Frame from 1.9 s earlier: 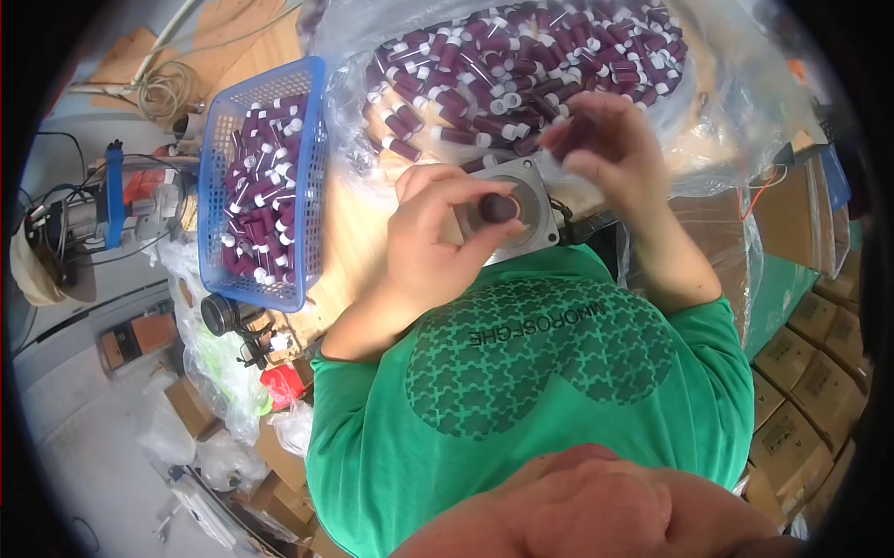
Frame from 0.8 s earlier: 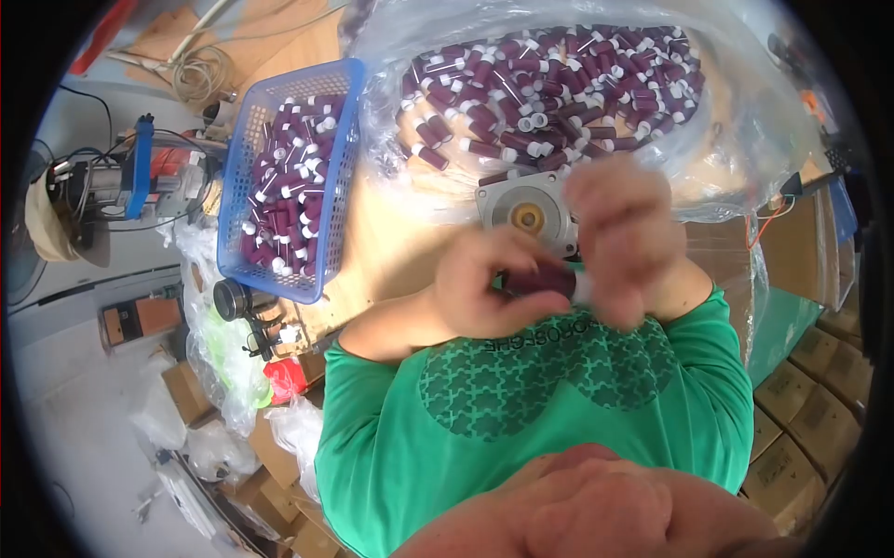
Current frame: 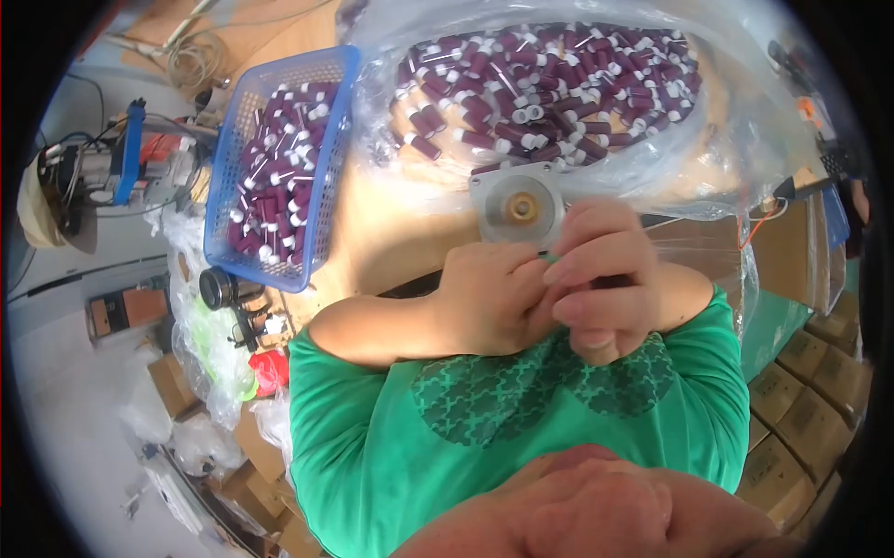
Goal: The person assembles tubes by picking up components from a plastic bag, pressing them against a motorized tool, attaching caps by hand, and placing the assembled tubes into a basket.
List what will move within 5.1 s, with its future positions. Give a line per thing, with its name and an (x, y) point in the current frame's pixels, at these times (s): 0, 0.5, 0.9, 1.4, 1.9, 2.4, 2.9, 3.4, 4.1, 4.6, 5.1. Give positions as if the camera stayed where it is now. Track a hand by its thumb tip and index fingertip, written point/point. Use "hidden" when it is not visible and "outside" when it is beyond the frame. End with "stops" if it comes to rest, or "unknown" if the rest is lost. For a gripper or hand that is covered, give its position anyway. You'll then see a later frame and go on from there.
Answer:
purple tube with white cap: (432, 117) (432, 117) (452, 137) (534, 204) (438, 179) (443, 182) (508, 355) (486, 280) (459, 200) (564, 328) (500, 184)
purple tube with white cap: (423, 145) (427, 149) (428, 159) (493, 218) (421, 227) (430, 237) (465, 360) (455, 310) (441, 248) (449, 232) (459, 214)
purple tube with white cap: hidden hidden (630, 122) (596, 148) (542, 187) (530, 203) (560, 337) (535, 175) (558, 192) hidden hidden
purple tube with white cap: hidden hidden hidden (635, 151) (570, 194) (563, 208) (610, 299) (595, 173) hidden hidden hidden
left hand: (562, 285)/(542, 286) (421, 148)/(417, 137) (468, 155)/(457, 123) (535, 224)/(528, 186) (447, 192)/(429, 151) (439, 187)/(438, 163) (529, 359)/(566, 355) (518, 199)/(497, 172) (436, 204)/(437, 163) (556, 337)/(595, 317) (519, 203)/(500, 159)
right hand: (581, 350)/(560, 310) (591, 131)/(595, 118) (612, 125)/(619, 108) (585, 165)/(594, 120) (534, 207)/(523, 169) (529, 225)/(511, 185) (591, 354)/(545, 332) (521, 199)/(559, 150) (554, 207)/(550, 162) (593, 340)/(572, 314) (601, 164)/(604, 133)

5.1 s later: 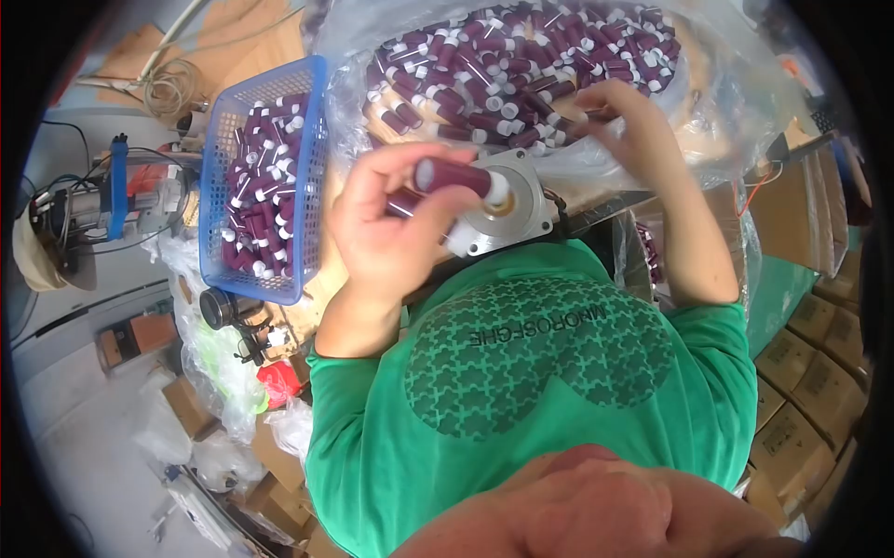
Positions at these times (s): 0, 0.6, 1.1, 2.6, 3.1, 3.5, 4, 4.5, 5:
purple tube with white cap: (458, 177) (496, 198) hidden hidden hidden hidden hidden hidden hidden
purple tube with white cap: (422, 213) (463, 218) hidden hidden hidden hidden hidden hidden hidden
purple tube with white cap: hidden (590, 98) (492, 203) (490, 192) (586, 115) (567, 116) (548, 302) (515, 258) (552, 317)
purple tube with white cap: hidden hidden hidden hidden (636, 111) (607, 120) (600, 259) (593, 244) (586, 162)
purple tube with white cap: hidden hidden hidden (408, 115) (500, 193) (366, 156) hidden hidden hidden
purple tube with white cap: hidden hidden hidden hidden (479, 206) (351, 187) hidden hidden hidden
left hand: (482, 195)/(454, 152) (512, 212)/(499, 172) (325, 161)/(319, 147) (405, 127)/(404, 112) (510, 220)/(500, 173) (398, 161)/(369, 139) (518, 330)/(553, 328) (492, 297)/(517, 276) (526, 332)/(552, 325)
right hand: (576, 143)/(576, 110) (587, 111)/(591, 93) (496, 222)/(500, 193) (488, 216)/(500, 192) (593, 118)/(615, 92) (564, 129)/(562, 82) (575, 311)/(536, 298) (533, 288)/(519, 267) (547, 314)/(519, 316)

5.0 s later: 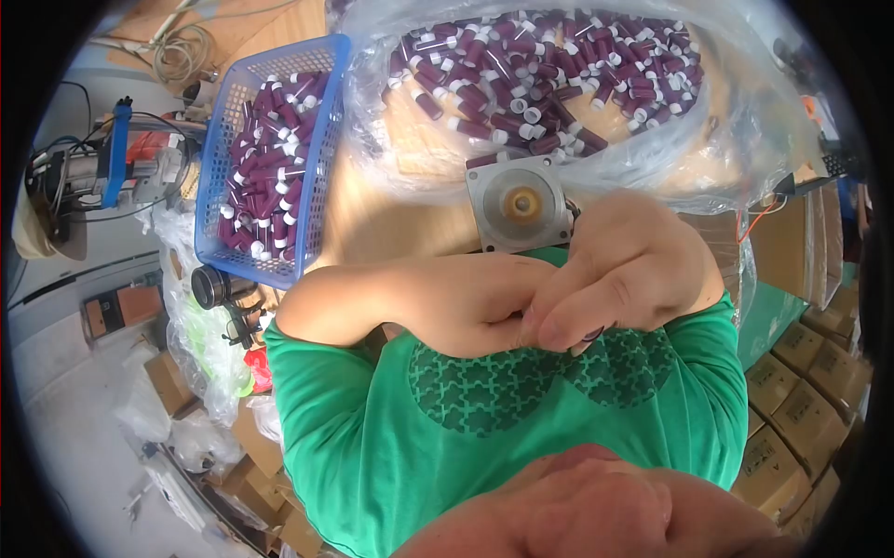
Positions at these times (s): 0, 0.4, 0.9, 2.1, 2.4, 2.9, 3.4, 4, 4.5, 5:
purple tube with white cap: (587, 335) (576, 143) (533, 202) hidden hidden hidden hidden hidden hidden hidden
purple tube with white cap: (637, 188) (630, 136) (569, 198) hidden hidden (708, 208) (708, 202) hidden hidden hidden
purple tube with white cap: (426, 103) (420, 105) (416, 107) (484, 292) (472, 362) (434, 95) (441, 163) (512, 218) (398, 188) (399, 205)
purple tube with white cap: hidden hidden hidden hidden hidden hidden (473, 150) (527, 199) (431, 166) (446, 181)
purple tube with white cap: hidden hidden hidden hidden hidden hidden hidden (589, 128) (534, 205) (550, 193)
left hand: (549, 343)/(573, 338) (546, 184)/(518, 109) (440, 112)/(424, 97) (476, 375)/(500, 296) (456, 425)/(518, 340) (447, 102)/(450, 92) (485, 169)/(486, 130) (520, 213)/(546, 183) (446, 184)/(425, 135) (454, 208)/(439, 155)
right hand: (579, 330)/(558, 331) (551, 161)/(585, 112) (523, 230)/(522, 182) (528, 322)/(523, 288) (527, 329)/(533, 313) (687, 226)/(703, 182) (699, 211)/(712, 180) (590, 136)/(592, 118) (527, 227)/(513, 182) (532, 236)/(517, 188)

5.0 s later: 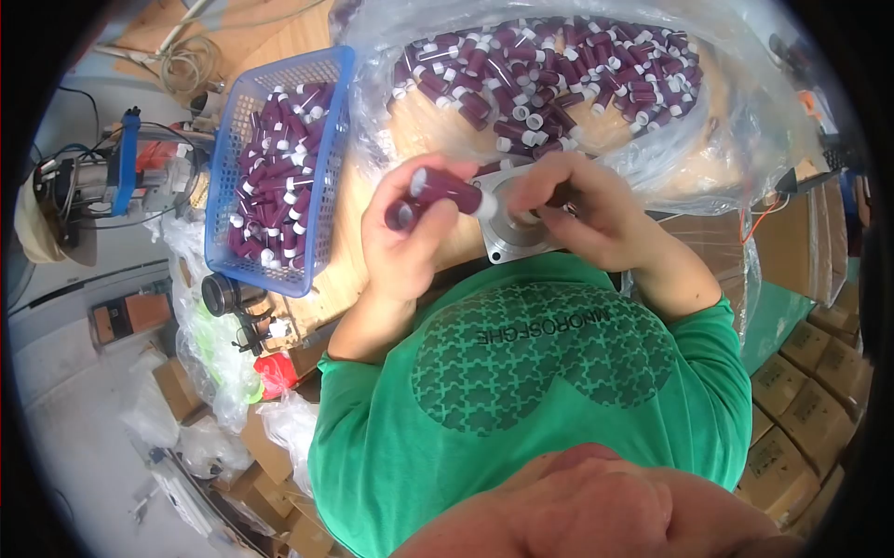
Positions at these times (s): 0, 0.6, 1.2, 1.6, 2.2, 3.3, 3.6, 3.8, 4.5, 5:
purple tube with white cap: (405, 213) (494, 270) (468, 204) (423, 181) (421, 219) (532, 264) (578, 290) (598, 291) (601, 373) (588, 392)
purple tube with white cap: (450, 190) (539, 261) (507, 190) (444, 160) (454, 196) (595, 288) (599, 310) (613, 306) (632, 371) (627, 376)
purple tube with white cap: (550, 199) (586, 251) (648, 156) (633, 190) hidden hidden hidden hidden hidden hidden
purple tube with white cap: hidden hidden hidden hidden hidden (642, 308) (661, 342) (670, 345) (651, 351) (641, 348)
left hand: (458, 216)/(443, 165) (548, 279)/(568, 234) (522, 206)/(509, 167) (413, 144)/(439, 146) (413, 193)/(435, 177) (574, 275)/(567, 255) (602, 269)/(629, 283) (625, 268)/(649, 285) (613, 376)/(636, 356) (610, 390)/(635, 370)
right hand: (534, 241)/(518, 195) (554, 276)/(544, 237) (650, 144)/(645, 106) (617, 189)/(618, 183) (578, 209)/(579, 197) (584, 333)/(615, 281) (600, 358)/(630, 322) (613, 351)/(649, 326) (693, 376)/(620, 332) (676, 355)/(613, 338)

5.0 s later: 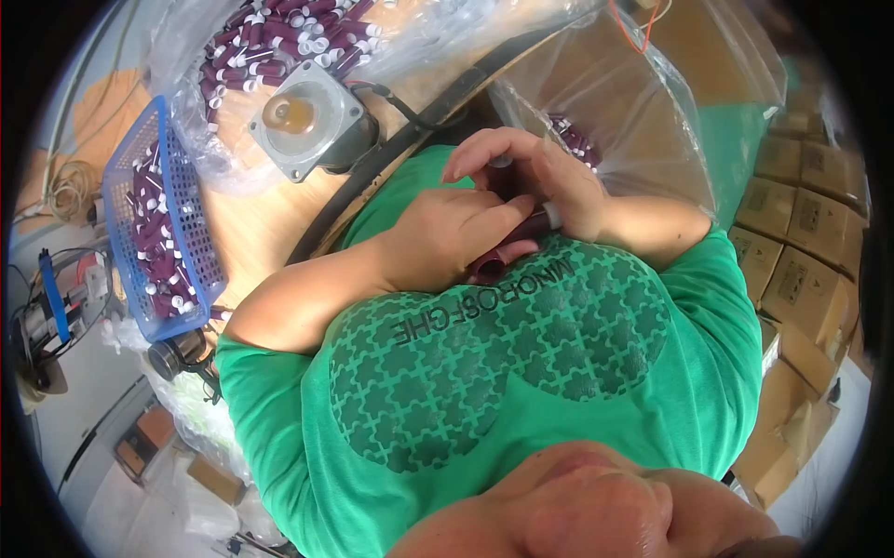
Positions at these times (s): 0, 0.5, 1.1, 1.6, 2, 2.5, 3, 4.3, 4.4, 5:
purple tube with white cap: (487, 268) (176, 169) (257, 162) (200, 227) (251, 181) (267, 169) (164, 237) hidden hidden hidden
purple tube with white cap: (531, 223) (230, 127) (286, 127) (227, 185) (281, 162) (263, 144) (155, 214) hidden hidden hidden
purple tube with white cap: (500, 167) (494, 91) (425, 92) (357, 99) (324, 114) (279, 138) (310, 55) (292, 16) (302, 12) (211, 110)
left hand: (522, 253)/(535, 209) (245, 128)/(225, 96) (307, 148)/(288, 102) (257, 171)/(224, 154) (282, 211)/(275, 124) (294, 199)/(271, 147) (176, 196)/(139, 208) (228, 35)/(213, 38) (235, 34)/(209, 38) (106, 138)/(199, 39)
right hand: (550, 143)/(466, 179) (505, 67)/(467, 59) (405, 115)/(388, 90) (352, 124)/(339, 97) (269, 168)/(237, 129) (273, 180)/(289, 103) (322, 90)/(310, 27) outside outside (216, 140)/(203, 87)

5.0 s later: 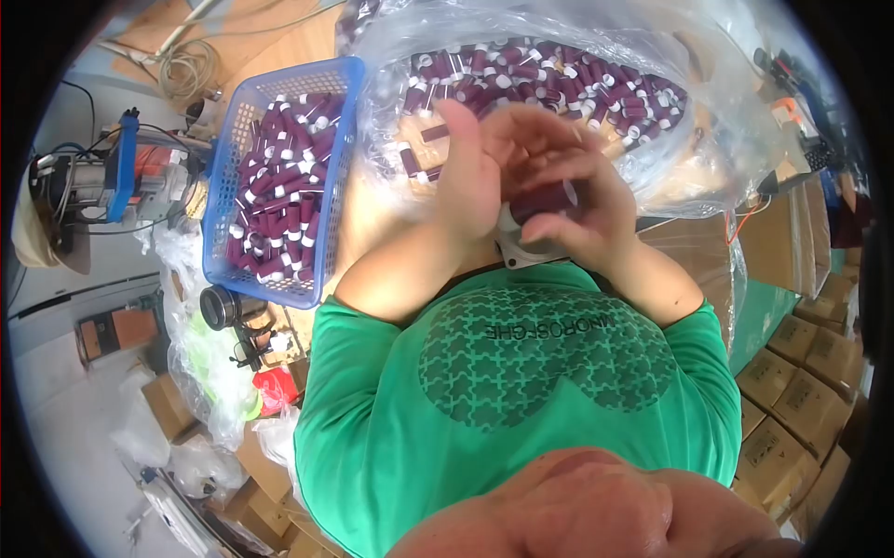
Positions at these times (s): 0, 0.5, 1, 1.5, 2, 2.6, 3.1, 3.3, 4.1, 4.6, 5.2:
purple tube with white cap: (539, 204) (570, 203) (596, 203) (568, 206) hidden hidden hidden hidden hidden hidden hidden
purple tube with white cap: hidden hidden hidden (484, 181) (556, 219) hidden hidden hidden hidden hidden hidden
purple tube with white cap: hidden hidden hidden hidden (567, 128) (554, 220) hidden hidden hidden hidden hidden
purple tube with white cap: hidden hidden hidden hidden hidden (581, 231) (614, 131) (612, 144) (596, 234) (632, 182) (640, 190)
purple tube with white cap: hidden hidden hidden hidden hidden (440, 152) (551, 222) (551, 220) (528, 234) (512, 245) (519, 224)
purple tube with white cap: hidden hidden hidden hidden hidden (427, 163) (524, 240) (525, 229) (500, 235) (482, 239) (489, 222)
purple tube with white cap: hidden hidden hidden hidden (461, 122) (461, 122) (461, 122) (461, 122) (450, 137) (545, 207) (550, 194)
purple tube with white cap: hidden hidden hidden hidden hidden hidden hidden (561, 116) (560, 220) (592, 186) (614, 190)
left hand: (408, 109)/(561, 129) (477, 278)/(600, 280) (444, 136)/(407, 132) (510, 201)/(502, 171) (557, 233)/(564, 207) (457, 167)/(448, 145) (556, 245)/(563, 207) (562, 238)/(556, 205) (449, 137)/(442, 127) (528, 241)/(519, 211) (545, 230)/(525, 186)
right hand: (526, 229)/(542, 177) (534, 345)/(538, 326) (576, 223)/(587, 191) (559, 220)/(563, 204) (559, 132)/(571, 127) (547, 239)/(548, 203) (591, 126)/(591, 120) (543, 129)/(558, 118) (552, 240)/(563, 211) (588, 203)/(593, 158) (600, 206)/(599, 178)

